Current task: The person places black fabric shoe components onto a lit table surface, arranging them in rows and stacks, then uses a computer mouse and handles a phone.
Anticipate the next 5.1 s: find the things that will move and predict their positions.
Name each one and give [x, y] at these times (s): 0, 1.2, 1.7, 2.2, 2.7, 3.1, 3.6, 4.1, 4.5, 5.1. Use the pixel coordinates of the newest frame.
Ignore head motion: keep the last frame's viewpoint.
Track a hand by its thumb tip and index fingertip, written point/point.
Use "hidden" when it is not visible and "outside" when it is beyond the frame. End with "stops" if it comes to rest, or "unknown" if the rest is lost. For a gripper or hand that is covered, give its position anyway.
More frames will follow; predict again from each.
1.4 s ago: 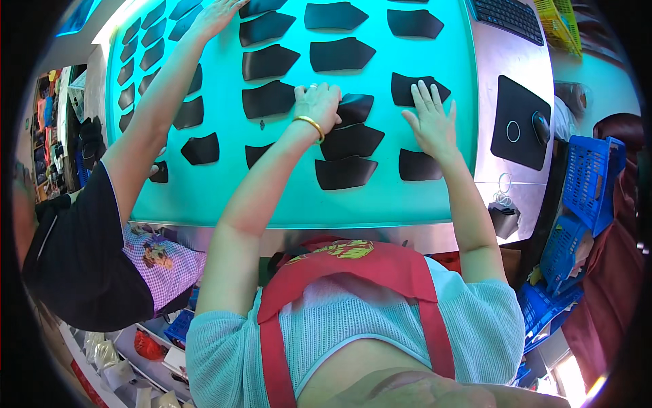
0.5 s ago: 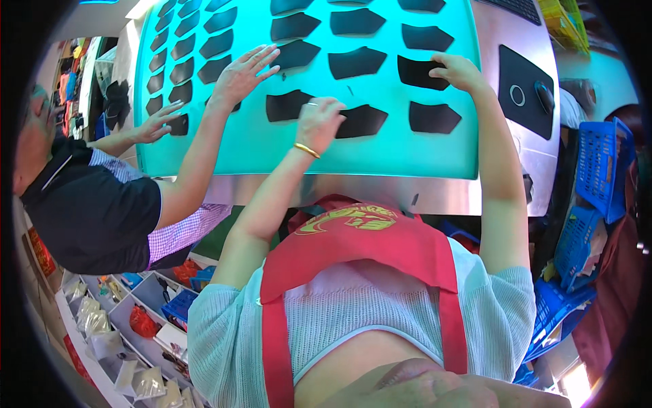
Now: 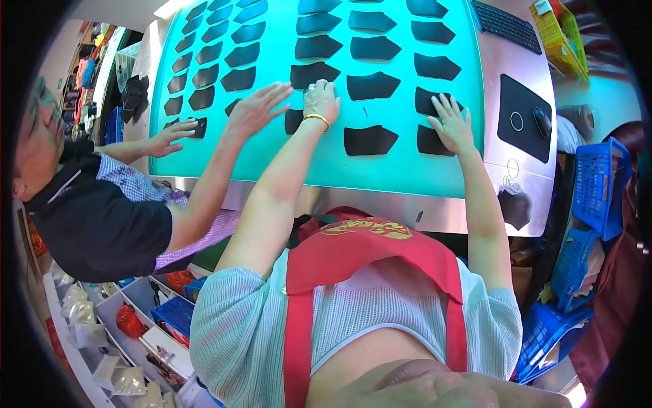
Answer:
black computer mouse: [542, 122] [538, 118] [529, 114] [527, 112] [529, 108] stops
left hand: [339, 99]/[333, 88] [356, 146]/[348, 131] [348, 179]/[326, 182] stops
right hand: [430, 119]/[437, 97] [530, 129]/[538, 119] [531, 117]/[543, 106] [527, 115]/[540, 105] [529, 110]/[541, 103] stops

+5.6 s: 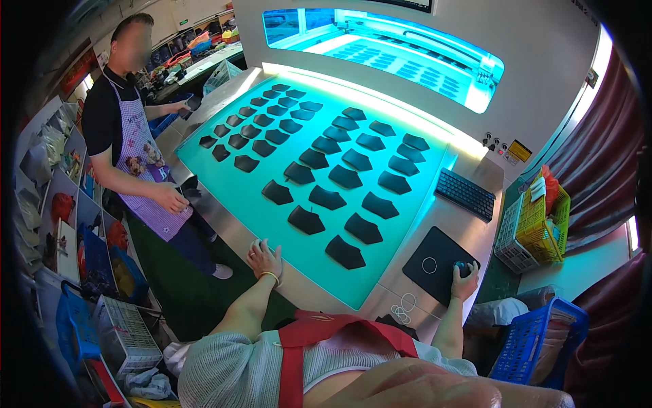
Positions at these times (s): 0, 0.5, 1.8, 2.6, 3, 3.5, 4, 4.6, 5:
stack of black fabric pieces: [189, 190] [189, 190] [239, 228] [281, 257] stops
left hand: [279, 248]/[265, 240] [278, 250]/[264, 242] [253, 238]/[237, 202] [286, 276]/[283, 242] stops

